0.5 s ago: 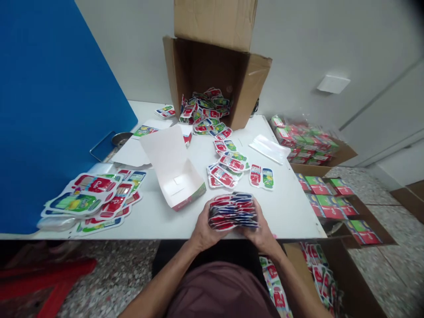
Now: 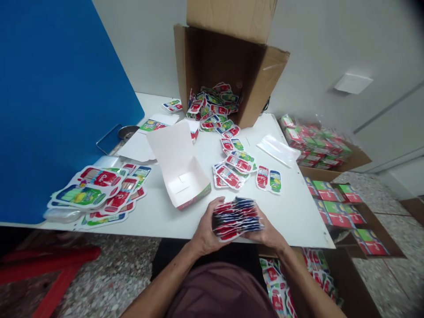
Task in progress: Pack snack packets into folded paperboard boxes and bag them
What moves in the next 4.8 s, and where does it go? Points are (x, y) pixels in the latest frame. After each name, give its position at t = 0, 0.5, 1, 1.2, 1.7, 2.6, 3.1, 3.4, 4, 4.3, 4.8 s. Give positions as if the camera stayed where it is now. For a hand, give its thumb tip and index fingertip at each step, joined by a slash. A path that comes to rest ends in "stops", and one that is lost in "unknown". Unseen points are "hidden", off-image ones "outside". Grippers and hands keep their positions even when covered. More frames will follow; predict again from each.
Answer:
red and green snack packet: (240, 163) (240, 163) (240, 163) (240, 162) (247, 168) (235, 198) hidden hidden hidden hidden hidden
red and green snack packet: hidden hidden hidden hidden (237, 160) (237, 160) (237, 160) (237, 163) (231, 166) (230, 198) (232, 194)
right hand: (241, 237)/(240, 202) (249, 156)/(256, 159) (235, 163)/(244, 150) (236, 165)/(245, 151) (248, 170)/(247, 166) (239, 199)/(236, 196) (255, 177)/(244, 189) (230, 155)/(239, 152) (248, 168)/(245, 167) (247, 195)/(244, 198) (259, 198)/(244, 195)

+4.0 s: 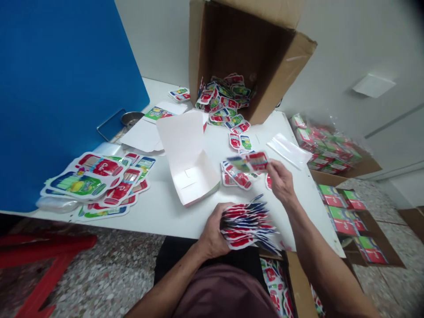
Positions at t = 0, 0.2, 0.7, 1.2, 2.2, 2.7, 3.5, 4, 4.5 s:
stack of red and green snack packets: (247, 226) (248, 222) (248, 220) (246, 221) (245, 216) (193, 163) (190, 173) (197, 172) (197, 186)
Cola Sprite paperboard box: (194, 178) (194, 178) (194, 178) (194, 178) (194, 178) (194, 178) (192, 184) (198, 181) (197, 187)
red and green snack packet: (248, 163) (245, 198) (248, 195) hidden hidden hidden hidden hidden hidden
right hand: (263, 167)/(258, 165) (259, 195)/(255, 198) (273, 200)/(254, 195) (257, 252)/(264, 198) (255, 231)/(250, 208) (203, 156)/(203, 166) (190, 174)/(204, 176) (212, 163)/(212, 153) (216, 176)/(215, 168)

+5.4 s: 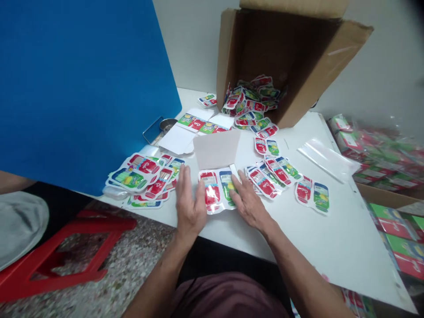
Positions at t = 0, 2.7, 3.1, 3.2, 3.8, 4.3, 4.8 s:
stack of red and green snack packets: (219, 190) (223, 189) (224, 195) (224, 202) hidden hidden hidden
Cola Sprite paperboard box: (219, 190) (222, 189) (222, 195) (222, 200) (222, 203) (224, 204) (224, 205)
left hand: (203, 181)/(194, 165) (208, 182)/(206, 174) (208, 189)/(206, 178) (209, 192)/(205, 179) (202, 188)/(205, 190) (211, 196)/(213, 185) (210, 206)/(220, 209)
right hand: (231, 192)/(232, 175) (234, 173)/(229, 165) (238, 179)/(237, 169) (239, 184)/(238, 177) (249, 181)/(245, 189) (238, 188)/(234, 178) (238, 195)/(229, 188)

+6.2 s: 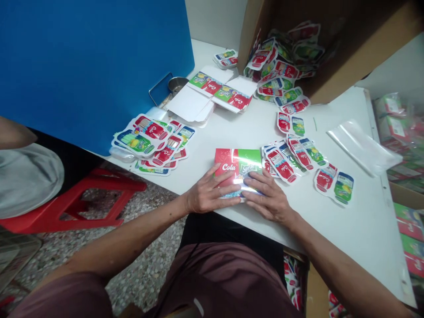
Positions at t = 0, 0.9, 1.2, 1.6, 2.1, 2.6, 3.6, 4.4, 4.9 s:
Cola Sprite paperboard box: (238, 173) (238, 173) (238, 172) (238, 173) (240, 173) (238, 169) (243, 174) (237, 165) (235, 163)
left hand: (227, 199)/(239, 205) (227, 202)/(239, 193) (228, 200)/(239, 190) (229, 197)/(239, 186) (227, 199)/(235, 190) (227, 198)/(233, 194) (204, 153)/(222, 142) (208, 128)/(231, 154) (195, 122)/(225, 121)
right hand: (249, 205)/(245, 195) (250, 202)/(246, 192) (253, 201)/(251, 190) (255, 199)/(253, 188) (256, 201)/(254, 193) (249, 200)/(246, 194) (255, 152)/(254, 155) (246, 144)/(250, 159) (249, 135)/(246, 146)

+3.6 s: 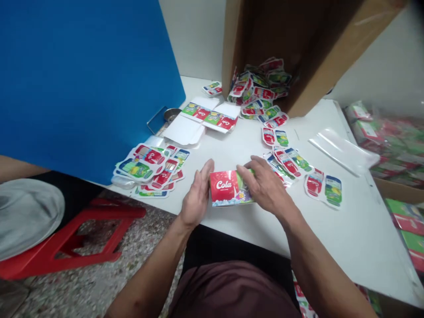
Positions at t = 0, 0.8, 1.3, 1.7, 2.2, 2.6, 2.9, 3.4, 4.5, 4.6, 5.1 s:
Cola Sprite paperboard box: (233, 187) (225, 180) (224, 179) (228, 178) (232, 177) (233, 177) (222, 174) stops
clear plastic bag: hidden hidden hidden hidden (344, 140) (368, 139) (386, 134) (282, 247) (298, 240) (298, 240) (316, 267)
left hand: (196, 173)/(212, 161) (197, 152)/(220, 171) (185, 148)/(213, 143) unknown
right hand: (238, 167)/(240, 170) (231, 161)/(238, 173) (232, 154)/(233, 162) (317, 133)/(316, 125) (341, 149)/(334, 152) (356, 129)/(355, 131) (380, 207)/(390, 209) (289, 306)/(288, 301) (360, 260)/(336, 231) (335, 261)/(339, 231) outside/(366, 243)

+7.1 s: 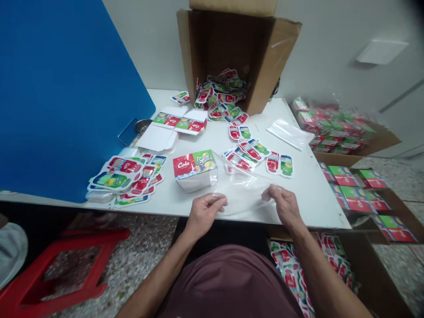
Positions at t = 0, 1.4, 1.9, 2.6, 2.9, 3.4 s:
clear plastic bag: (240, 190) (255, 197) (262, 197) (264, 197) (269, 199) (266, 201)
left hand: (226, 199)/(226, 201) (218, 194)/(236, 201) (232, 191)/(230, 190) (231, 184)/(247, 192) (242, 188)/(250, 199) (242, 186)/(255, 192)
right hand: (271, 187)/(266, 200) (281, 214)/(275, 208) (285, 217)/(277, 211) (284, 220)/(277, 213) (289, 219)/(283, 214) (291, 223)/(287, 219)

